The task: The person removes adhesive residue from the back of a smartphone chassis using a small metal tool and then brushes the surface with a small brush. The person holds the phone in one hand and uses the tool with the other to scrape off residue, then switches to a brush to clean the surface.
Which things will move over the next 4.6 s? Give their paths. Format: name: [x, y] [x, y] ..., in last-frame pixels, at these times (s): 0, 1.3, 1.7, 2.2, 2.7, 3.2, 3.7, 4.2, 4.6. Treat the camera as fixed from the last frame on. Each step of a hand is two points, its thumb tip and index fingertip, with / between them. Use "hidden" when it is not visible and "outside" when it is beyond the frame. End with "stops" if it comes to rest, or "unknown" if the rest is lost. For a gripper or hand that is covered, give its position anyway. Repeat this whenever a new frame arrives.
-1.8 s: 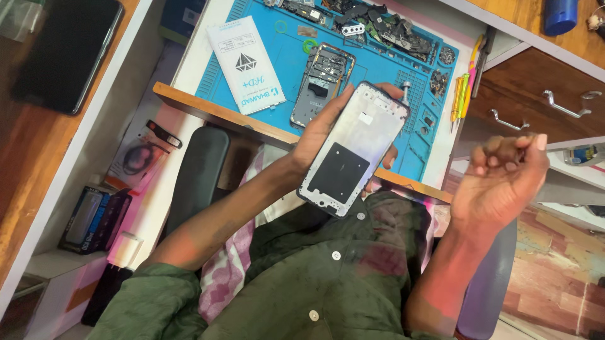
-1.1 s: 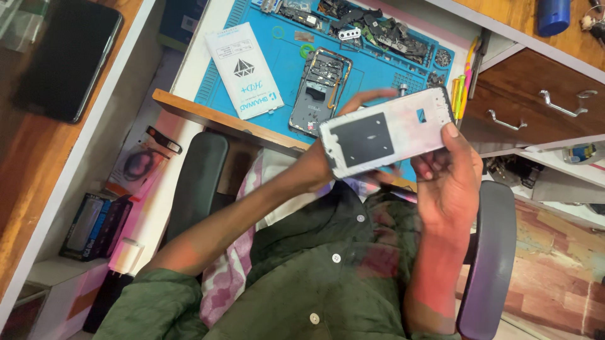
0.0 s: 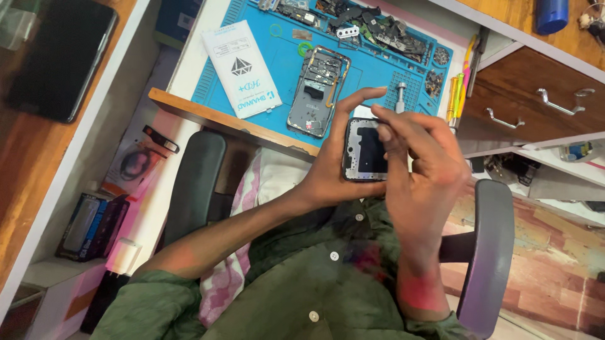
silver phone chassis with black patch: [392, 151] [395, 151] [397, 157] [396, 156] [397, 161] stops
left hand: [393, 186]/[372, 93] [385, 181]/[376, 124] [384, 187]/[379, 124] [383, 185]/[379, 124] [387, 191]/[382, 130] [385, 190]/[382, 128] [385, 189]/[381, 131] [386, 187]/[382, 130] [389, 190]/[384, 137]
right hand: [384, 127]/[384, 108] [360, 136]/[362, 118] [368, 150]/[362, 135] [362, 143]/[365, 127] [363, 156]/[362, 142] [366, 151]/[367, 139] [360, 161]/[362, 148] [359, 156]/[361, 143] [359, 168]/[361, 157]

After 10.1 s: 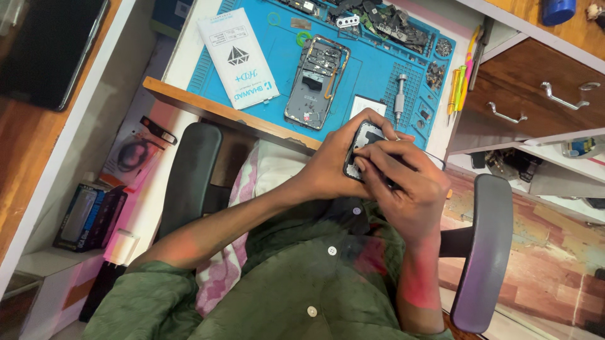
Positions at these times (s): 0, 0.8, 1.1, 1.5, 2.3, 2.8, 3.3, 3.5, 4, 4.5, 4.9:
silver phone chassis with black patch: [393, 161] [395, 161] [395, 161] [397, 163] [398, 165] [397, 165] [395, 168] [396, 166] [391, 167] [387, 174] [372, 164]
left hand: [388, 189]/[386, 135] [388, 191]/[386, 134] [388, 190]/[386, 134] [388, 193]/[387, 139] [392, 193]/[387, 143] [391, 191]/[387, 138] [389, 193]/[386, 142] [390, 190]/[386, 138] [385, 189]/[384, 135] [384, 179]/[388, 101] [369, 120]/[401, 82]
right hand: [363, 160]/[366, 148] [362, 163]/[366, 149] [361, 163]/[365, 148] [361, 168]/[366, 154] [362, 173]/[363, 160] [361, 171]/[361, 159] [355, 176]/[357, 165] [361, 169]/[365, 155] [361, 167]/[361, 154] [394, 144]/[398, 128] [400, 111]/[416, 90]

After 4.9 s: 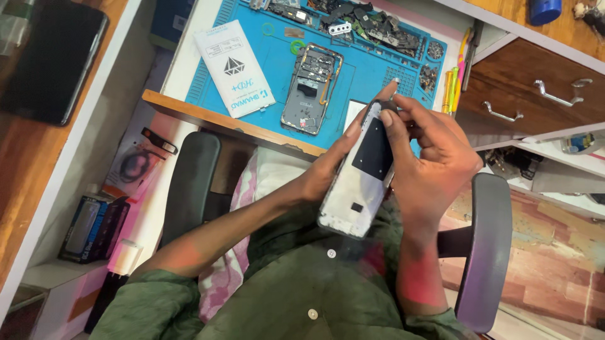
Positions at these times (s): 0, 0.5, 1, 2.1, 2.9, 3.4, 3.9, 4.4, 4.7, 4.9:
silver phone chassis with black patch: [363, 167] [364, 166] [358, 162] [361, 163] [362, 159] [365, 156] [353, 141] [360, 151] stops
left hand: [357, 124]/[388, 86] [355, 120]/[393, 95] [353, 113]/[385, 99] [355, 116]/[396, 102] [350, 110]/[394, 92] [353, 106]/[393, 90] [339, 96]/[379, 83] [352, 101]/[382, 81] stops
right hand: [388, 115]/[402, 94] [387, 113]/[401, 97] [347, 158]/[349, 145] [372, 140]/[374, 131] [358, 152]/[364, 134] [361, 140]/[368, 126] [321, 197]/[322, 185] [383, 108]/[392, 89] [377, 100]/[387, 86] [378, 102]/[387, 87]

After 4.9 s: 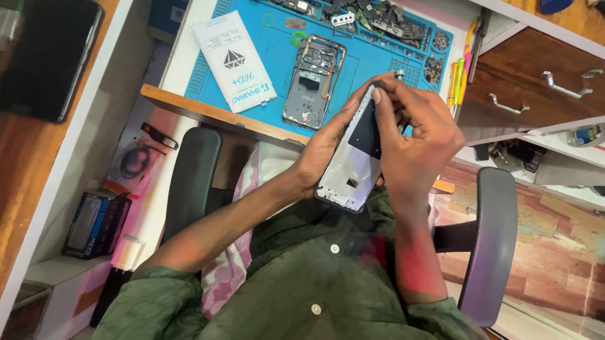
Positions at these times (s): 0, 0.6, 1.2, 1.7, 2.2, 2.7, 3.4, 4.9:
silver phone chassis with black patch: [359, 147] [359, 144] [356, 142] [358, 149] [357, 150] [360, 156] [351, 147] [349, 140]
left hand: [352, 97]/[388, 76] [352, 92]/[386, 82] [338, 90]/[377, 74] [348, 97]/[383, 79] [349, 104]/[377, 81] [352, 99]/[382, 96] [337, 93]/[368, 81] [335, 81]/[367, 76]
right hand: [380, 97]/[389, 81] [345, 150]/[351, 142] [371, 137]/[378, 118] [379, 97]/[389, 82] [369, 99]/[375, 86] [358, 133]/[363, 121] [345, 194]/[338, 182] [321, 185]/[324, 178]

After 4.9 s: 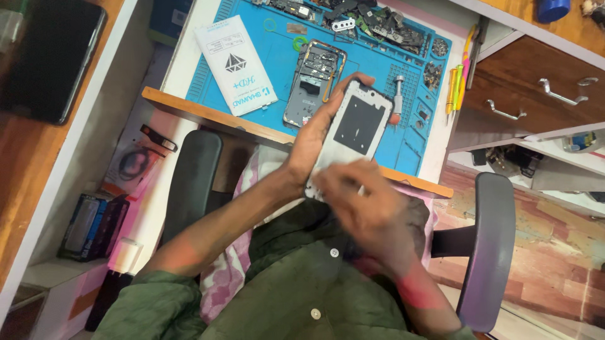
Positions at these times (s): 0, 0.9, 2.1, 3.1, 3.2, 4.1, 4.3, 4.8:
silver phone chassis with black patch: [350, 143] [356, 153] [360, 158] [350, 146] [352, 145] [354, 153] [354, 154] [346, 148]
left hand: [336, 85]/[368, 79] [349, 102]/[382, 88] [353, 110]/[384, 96] [335, 94]/[373, 86] [337, 92]/[373, 82] [345, 103]/[381, 90] [343, 102]/[383, 95] [330, 104]/[360, 93]
right hand: [322, 188]/[324, 181] [378, 100]/[389, 82] [382, 107]/[393, 91] [311, 207]/[315, 196] [320, 207]/[319, 193] [377, 104]/[384, 86] [377, 103]/[383, 85] [340, 135]/[339, 124]

